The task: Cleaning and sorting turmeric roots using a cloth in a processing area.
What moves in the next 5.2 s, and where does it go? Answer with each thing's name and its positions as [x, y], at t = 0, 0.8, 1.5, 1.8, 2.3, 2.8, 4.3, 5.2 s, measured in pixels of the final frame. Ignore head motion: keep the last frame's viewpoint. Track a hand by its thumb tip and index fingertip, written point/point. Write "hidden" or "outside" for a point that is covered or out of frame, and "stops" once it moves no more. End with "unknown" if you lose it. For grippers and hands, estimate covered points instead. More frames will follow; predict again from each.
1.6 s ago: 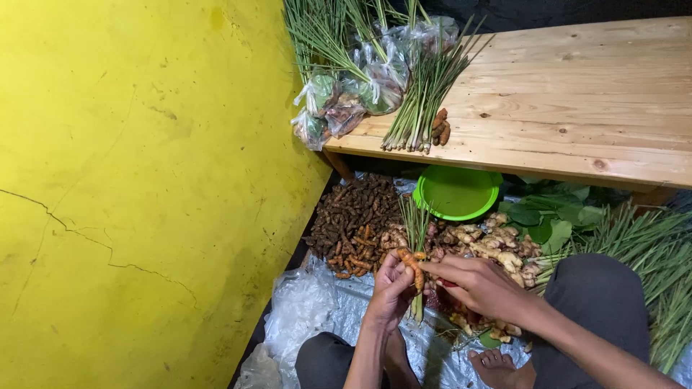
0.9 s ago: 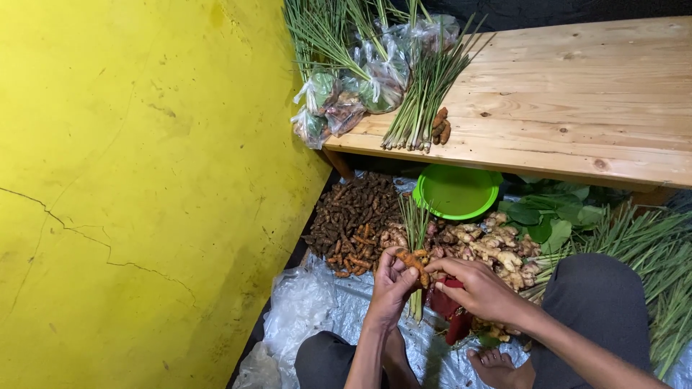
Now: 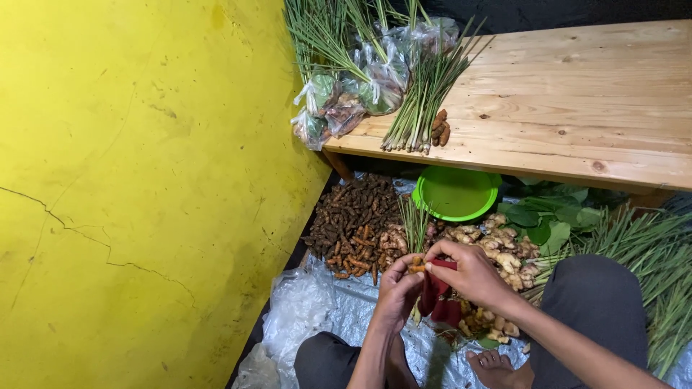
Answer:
orange turmeric root: [417, 267] [427, 271] [426, 274] [425, 269] [425, 267] [422, 265] [423, 257] [411, 252]
dark red cloth: [439, 290] [451, 285] [448, 286] [445, 280] [448, 280] [444, 282] [448, 272] [452, 281]
left hand: [424, 277]/[423, 257] [426, 278]/[425, 246] [426, 279]/[411, 240] [423, 276]/[403, 234] [424, 274]/[399, 235] [419, 268]/[389, 233] [423, 272]/[398, 234] [398, 258]/[399, 242]
right hand: [430, 270]/[428, 266] [436, 266]/[432, 262] [439, 271]/[426, 267] [434, 267]/[417, 259] [432, 262]/[422, 256] [433, 263]/[418, 258] [429, 245]/[429, 243] [435, 262]/[427, 239]

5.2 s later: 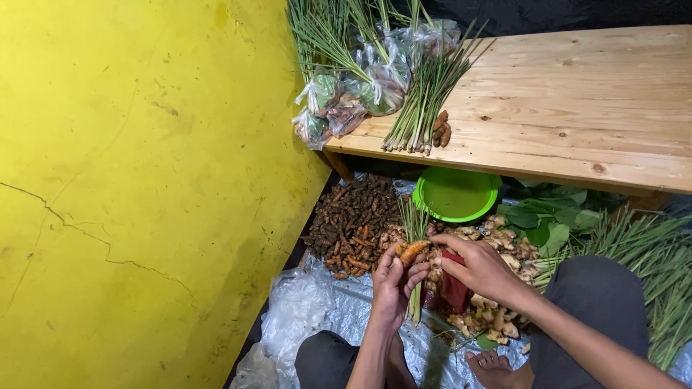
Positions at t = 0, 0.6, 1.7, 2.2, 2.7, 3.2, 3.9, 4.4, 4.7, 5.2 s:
orange turmeric root: [413, 252] [419, 257] [419, 269] [423, 273] [424, 275] [423, 278] [426, 281] stops
dark red cloth: [453, 281] [460, 289] [451, 260] [449, 275] [447, 274] [447, 277] [449, 285] [446, 283] [450, 285] [452, 282]
left hand: [400, 258]/[400, 242] [404, 258]/[411, 252] [410, 263]/[412, 247] [413, 265]/[419, 255] [417, 267]/[423, 257] [415, 267]/[424, 257] [418, 270]/[423, 258] [421, 271]/[426, 260] stops
right hand: [436, 262]/[429, 240] [433, 258]/[427, 255] [437, 254]/[429, 246] [435, 260]/[425, 256] [434, 257]/[423, 256] [432, 264]/[422, 257] [424, 266]/[419, 263] [422, 264]/[415, 260] [427, 270]/[423, 268] [425, 260]/[419, 259]

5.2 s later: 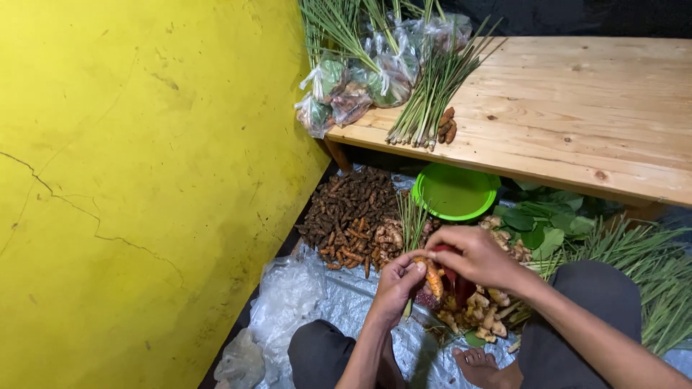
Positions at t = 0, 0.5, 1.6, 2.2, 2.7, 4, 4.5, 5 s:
dark red cloth: [456, 277] [458, 269] [454, 271] [454, 263] [457, 269] [457, 279] [459, 292] [459, 290]
left hand: [428, 268]/[432, 257] [428, 266]/[431, 255] [430, 266]/[434, 254] [432, 266]/[435, 255] [432, 266]/[436, 255] [430, 264]/[432, 240] stops
right hand: [431, 254]/[424, 252] [440, 250]/[434, 249] [431, 255]/[430, 256] [436, 245]/[433, 245] [436, 252]/[434, 254] [436, 263]/[430, 264] [436, 273]/[429, 270] [437, 277]/[430, 278]

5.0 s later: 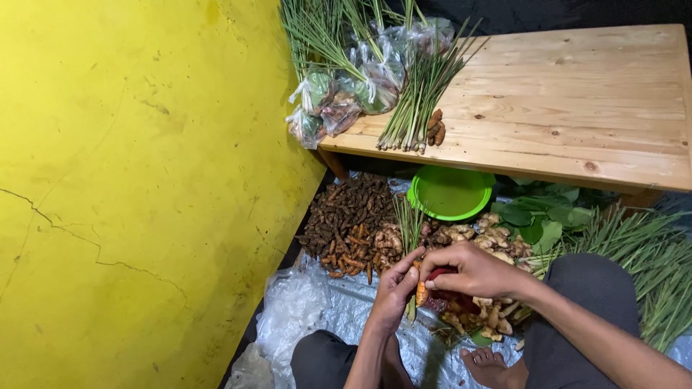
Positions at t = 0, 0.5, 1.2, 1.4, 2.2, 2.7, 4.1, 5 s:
orange turmeric root: [421, 286] [418, 283] [411, 288] [411, 288] [410, 260] [413, 260] stops
dark red cloth: [450, 294] [455, 287] [471, 281] [469, 290] hidden hidden [459, 297] [453, 295]
left hand: [420, 269]/[423, 247] [415, 270]/[425, 251] [406, 278]/[419, 256] [407, 277]/[420, 258] [406, 262]/[404, 252] [403, 256]/[402, 246] [399, 255]/[397, 247] [407, 260]/[403, 251]
right hand: [427, 283]/[421, 284] [438, 270]/[433, 270] [458, 267]/[454, 266] [457, 274]/[453, 272] [430, 295]/[416, 261] [431, 294]/[419, 273] [438, 295]/[438, 283] [432, 291]/[425, 264]

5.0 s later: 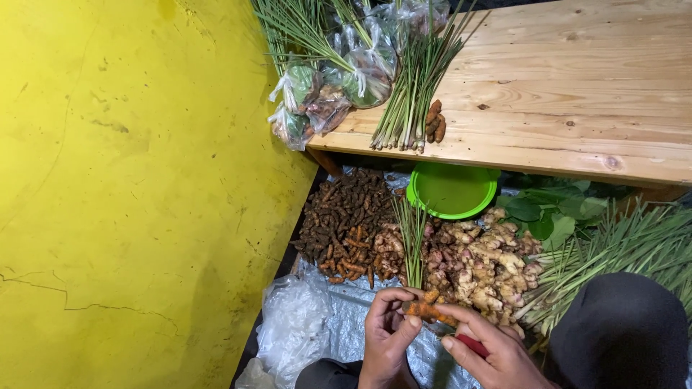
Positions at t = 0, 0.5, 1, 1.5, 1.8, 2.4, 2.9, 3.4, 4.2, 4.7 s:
orange turmeric root: [429, 310] [431, 311] [433, 314] [434, 316] [433, 317] [438, 321] [433, 315] [419, 307] [429, 317] [423, 314]
dark red cloth: [472, 346] [475, 346] [472, 344] [473, 343] [475, 340] [477, 346] [472, 348] [479, 331] [465, 341] [466, 312]
left hand: [418, 314]/[411, 298] [421, 316]/[413, 300] [421, 317]/[416, 300] [426, 320]/[419, 302] [426, 321]/[420, 303] [431, 323]/[424, 304] [421, 314]/[418, 298] [405, 298]/[404, 275] [419, 303]/[422, 285] [412, 301]/[415, 280]
right hand: [447, 342]/[437, 305] [447, 339]/[450, 335] [445, 337]/[437, 314] [446, 337]/[437, 316] [447, 334]/[439, 321] [454, 322]/[443, 322] [456, 328]/[476, 333] [458, 313]/[448, 282] [447, 321]/[430, 308] [455, 300]/[449, 293]

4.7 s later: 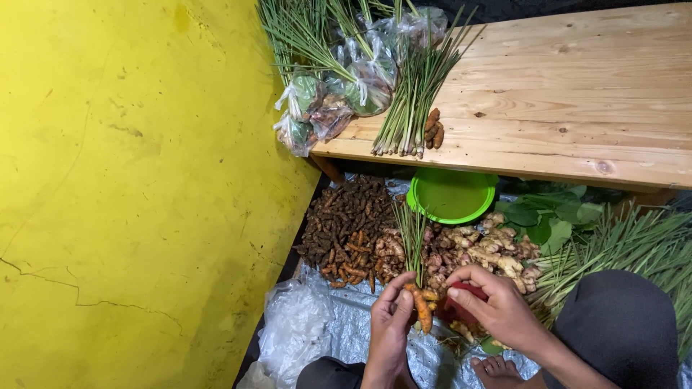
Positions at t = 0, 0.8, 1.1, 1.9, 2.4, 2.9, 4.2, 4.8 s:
dark red cloth: [463, 304] [456, 301] [462, 317] [459, 305] [454, 303] stops
left hand: [411, 292]/[414, 274] [427, 304]/[407, 269] [432, 307]/[425, 280] [433, 305]/[422, 273] [432, 310]/[422, 276] [431, 304]/[423, 276] [438, 310]/[430, 282] [438, 312]/[426, 283]
right hand: [452, 293]/[447, 286] [440, 304]/[434, 286] [445, 300]/[436, 294] [448, 299]/[441, 289] [439, 301]/[434, 293] [435, 304]/[435, 296] [437, 311]/[443, 310] [438, 312]/[437, 309]

